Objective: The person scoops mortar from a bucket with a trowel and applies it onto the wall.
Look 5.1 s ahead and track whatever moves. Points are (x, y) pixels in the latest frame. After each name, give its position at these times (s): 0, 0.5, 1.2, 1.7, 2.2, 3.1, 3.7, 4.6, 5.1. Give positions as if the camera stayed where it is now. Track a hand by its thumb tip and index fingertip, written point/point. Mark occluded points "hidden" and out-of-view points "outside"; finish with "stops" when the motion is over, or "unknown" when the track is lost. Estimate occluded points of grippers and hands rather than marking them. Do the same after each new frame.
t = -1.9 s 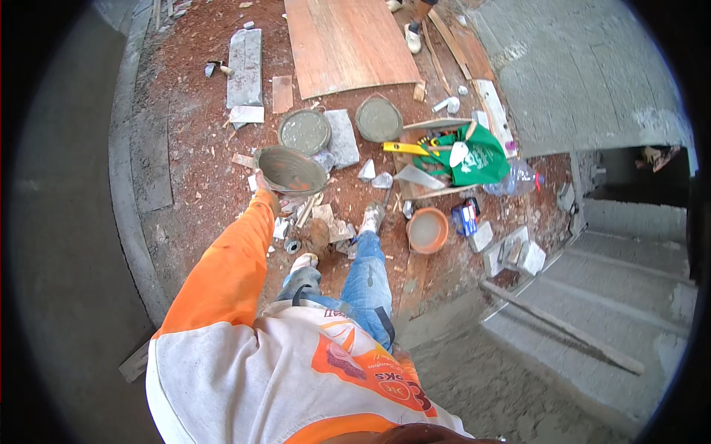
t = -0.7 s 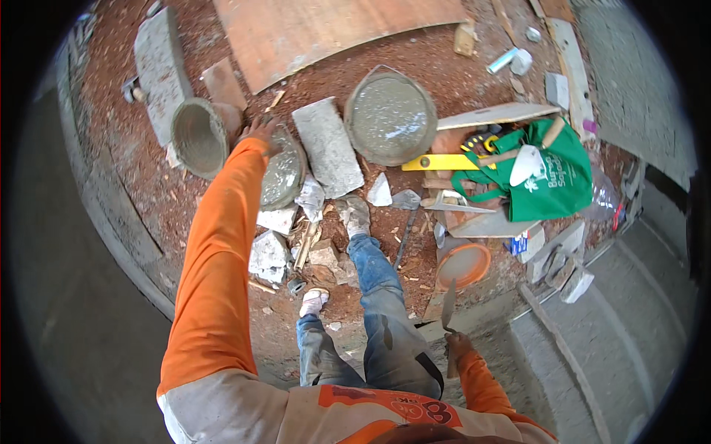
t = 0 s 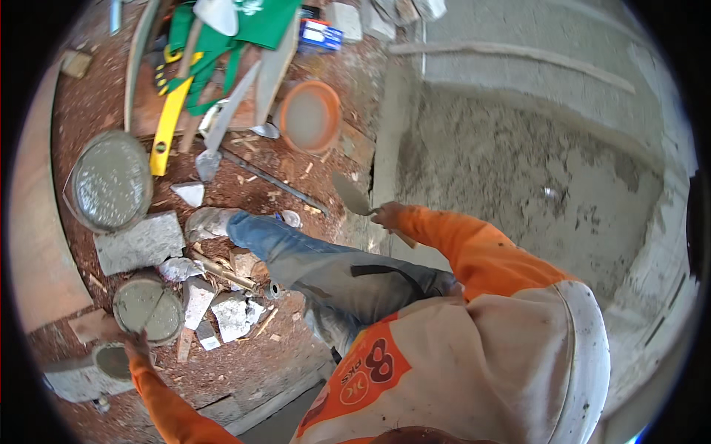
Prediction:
empty mortar-stained bucket: (112, 361) (112, 361) (316, 304) (346, 271) (373, 237) (372, 245) (419, 261) (491, 275) (491, 275)
bucket of mortar with wire handle: (149, 310) (178, 292) (348, 259) (368, 244) (376, 238) stops
trowel with wooden handle: (355, 199) (394, 227) (401, 333) (391, 325) (382, 334) (392, 307) (397, 297) (395, 312) (391, 289)
left hand: (141, 330)/(139, 335) (188, 306)/(175, 317) (351, 261)/(343, 266) (376, 245)/(362, 248) (384, 238)/(371, 241) (342, 257)/(338, 258) (373, 271)/(369, 264) (285, 321)/(254, 317) (360, 339)/(348, 337)
right hand: (371, 220)/(380, 224) (399, 252)/(394, 246) (398, 347)/(399, 344) (391, 336)/(389, 338) (387, 344)/(383, 347) (396, 317)/(395, 319) (400, 310)/(399, 310) (396, 325)/(394, 326) (393, 302)/(391, 302)

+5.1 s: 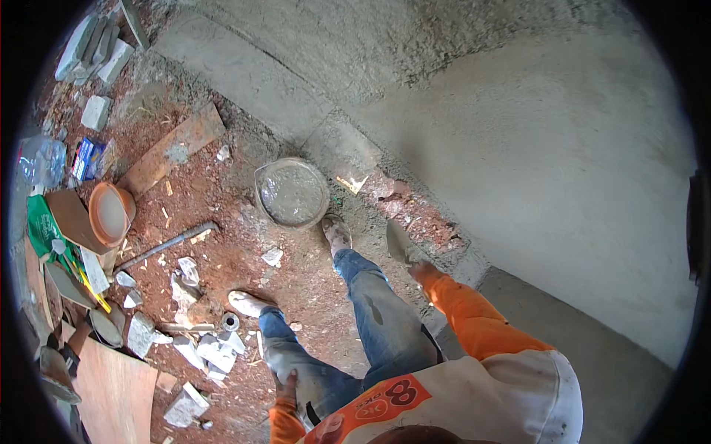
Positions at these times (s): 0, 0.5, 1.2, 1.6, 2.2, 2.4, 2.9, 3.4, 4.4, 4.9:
bucket of mortar with wire handle: (292, 193) (292, 193) (298, 198) (288, 212) (287, 201) (289, 199) (286, 208) stops
trowel with wooden handle: (401, 246) (368, 197) (353, 184) (315, 185) (300, 207) (300, 203) (289, 194) (440, 93) (302, 203) (275, 196)
left hand: (296, 373)/(292, 368) (232, 291)/(219, 288) (296, 175)/(296, 184) (267, 199)/(274, 204) (246, 204)/(244, 205) (247, 201)/(246, 201) (247, 197)/(254, 204) (241, 206)/(248, 214) (255, 199)/(260, 207) (235, 201)/(248, 204)
right hand: (409, 269)/(413, 267) (374, 224)/(372, 225) (366, 210)/(364, 202) (347, 197)/(344, 185) (323, 218)/(322, 206) (322, 218)/(326, 209) (312, 208)/(319, 200) (445, 109)/(447, 112) (326, 219)/(326, 210) (304, 206)/(310, 197)

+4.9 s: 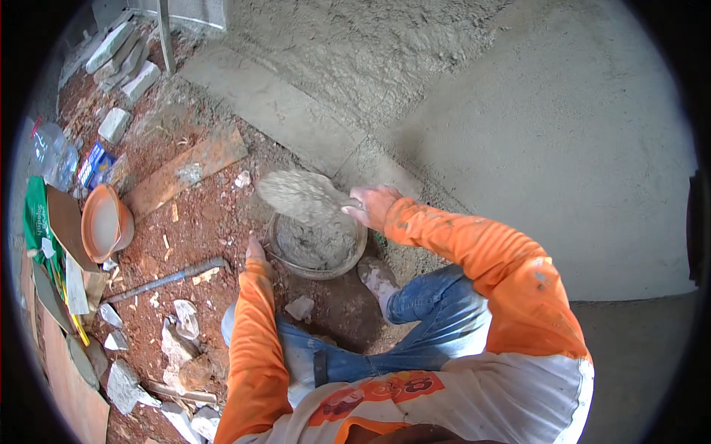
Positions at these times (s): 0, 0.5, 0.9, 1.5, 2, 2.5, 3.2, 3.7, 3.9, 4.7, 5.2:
bucket of mortar with wire handle: (318, 239) (316, 234) (323, 227) (326, 232) (325, 235) (334, 224) (332, 225) (330, 231) (329, 227) (329, 229) (333, 232)
trowel with wooden handle: (309, 198) (424, 53) (352, 176) (350, 218) (354, 130) (351, 182) (349, 205) (355, 37) (398, 50) (349, 218) (313, 159)
left hand: (252, 227)/(269, 236) (249, 234)/(268, 239) (257, 229)/(266, 243) (260, 235)/(272, 245) (259, 237)/(266, 243) (266, 214)/(272, 233) (265, 223)/(272, 230) (265, 234)/(273, 237) stops
right hand: (349, 210)/(356, 200) (441, 61)/(444, 70) (393, 177)/(388, 169) (381, 220)/(382, 209) (392, 129)/(389, 136) (389, 176)/(384, 167) (379, 206)/(384, 198) (368, 48)/(377, 56) (399, 51)/(401, 63) (384, 225)/(382, 215) (368, 164)/(369, 154)

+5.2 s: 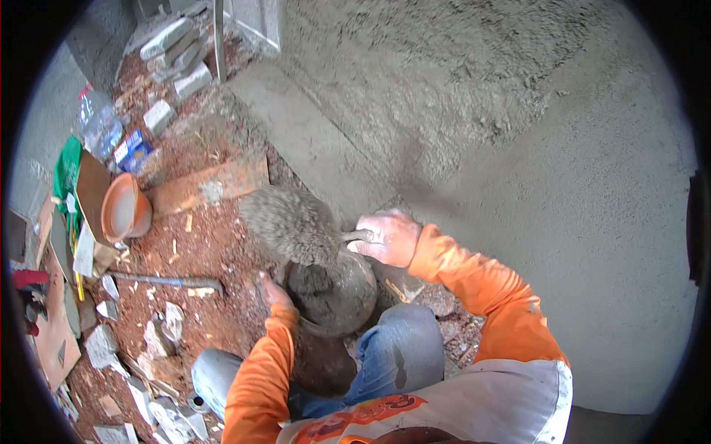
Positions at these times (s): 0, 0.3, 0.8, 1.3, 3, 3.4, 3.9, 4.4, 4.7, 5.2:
trowel with wooden handle: (300, 228) (384, 79) (355, 257) (349, 282) (354, 289) (355, 269) (408, 113) (361, 260) (349, 287) (336, 270)
left hand: (261, 272)/(274, 271) (266, 269)/(277, 275) (265, 262)/(277, 270) (265, 265)/(281, 272) (274, 258)/(286, 266) (269, 257)/(280, 266) (270, 261)/(280, 268) (273, 257)/(281, 262) (266, 263)/(272, 270) (257, 269)/(260, 274)
right hand: (358, 246)/(365, 232) (409, 98)/(408, 106) (386, 267)/(384, 259) (382, 296)/(385, 287) (375, 301)/(373, 294) (385, 286)/(390, 276) (454, 149)/(450, 155) (398, 277)/(395, 266) (373, 298)/(373, 296) (382, 272)/(379, 264)

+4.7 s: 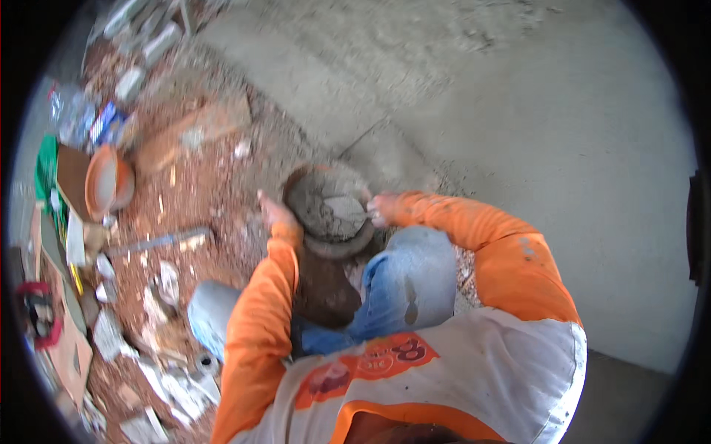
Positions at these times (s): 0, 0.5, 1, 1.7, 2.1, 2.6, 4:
trowel with wooden handle: (349, 210) (334, 190) (471, 105) (401, 103) outside outside outside
left hand: (258, 191)/(266, 200) (250, 201)/(254, 208) (256, 186)/(266, 201) (247, 192)/(263, 200) (258, 202)/(272, 206) (259, 206)/(274, 210) (255, 200)/(268, 207)
right hand: (375, 220)/(374, 217) (383, 188)/(379, 180) (508, 124)/(507, 130) (451, 155)/(457, 146) (360, 12)/(375, 8) outside (464, 22)/(471, 27)

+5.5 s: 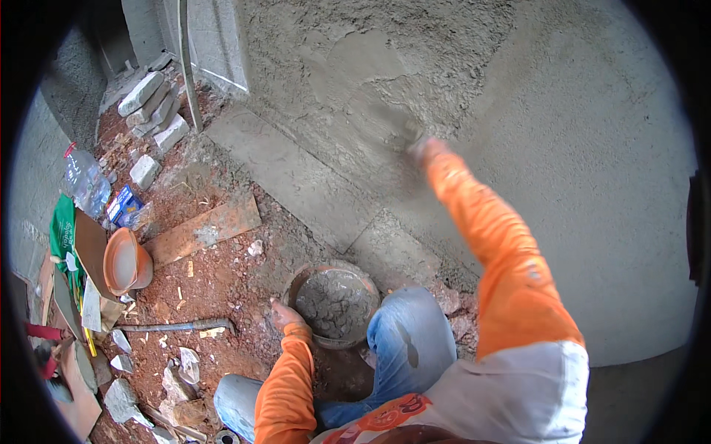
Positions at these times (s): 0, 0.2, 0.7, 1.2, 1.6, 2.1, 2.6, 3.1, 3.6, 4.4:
bucket of mortar with wire handle: (332, 303) (350, 291) (345, 291) (340, 294) (348, 293) (340, 294) (342, 299) (342, 298) (349, 292) (354, 287)
trowel with wooden handle: (402, 129) (486, 62) (491, 115) (434, 198) (462, 111) (501, 115) (412, 238) (407, 227) (346, 300) (360, 299)
left hand: (294, 282)/(300, 289) (285, 280)/(292, 290) (287, 278)/(296, 291) (278, 285)/(286, 294) (287, 281)/(293, 292) (281, 283)/(289, 292) (276, 293)/(283, 295) (277, 291)/(286, 289) (288, 281)/(300, 290) (296, 277)/(309, 281)
right hand: (450, 142)/(456, 140) (500, 90)/(508, 103) (492, 158)/(488, 164) (432, 222)/(442, 215) (479, 141)/(485, 138) (495, 149)/(505, 149) (425, 259)/(425, 256) (427, 254)/(430, 245) (396, 287)/(386, 284) (396, 307)/(395, 295)

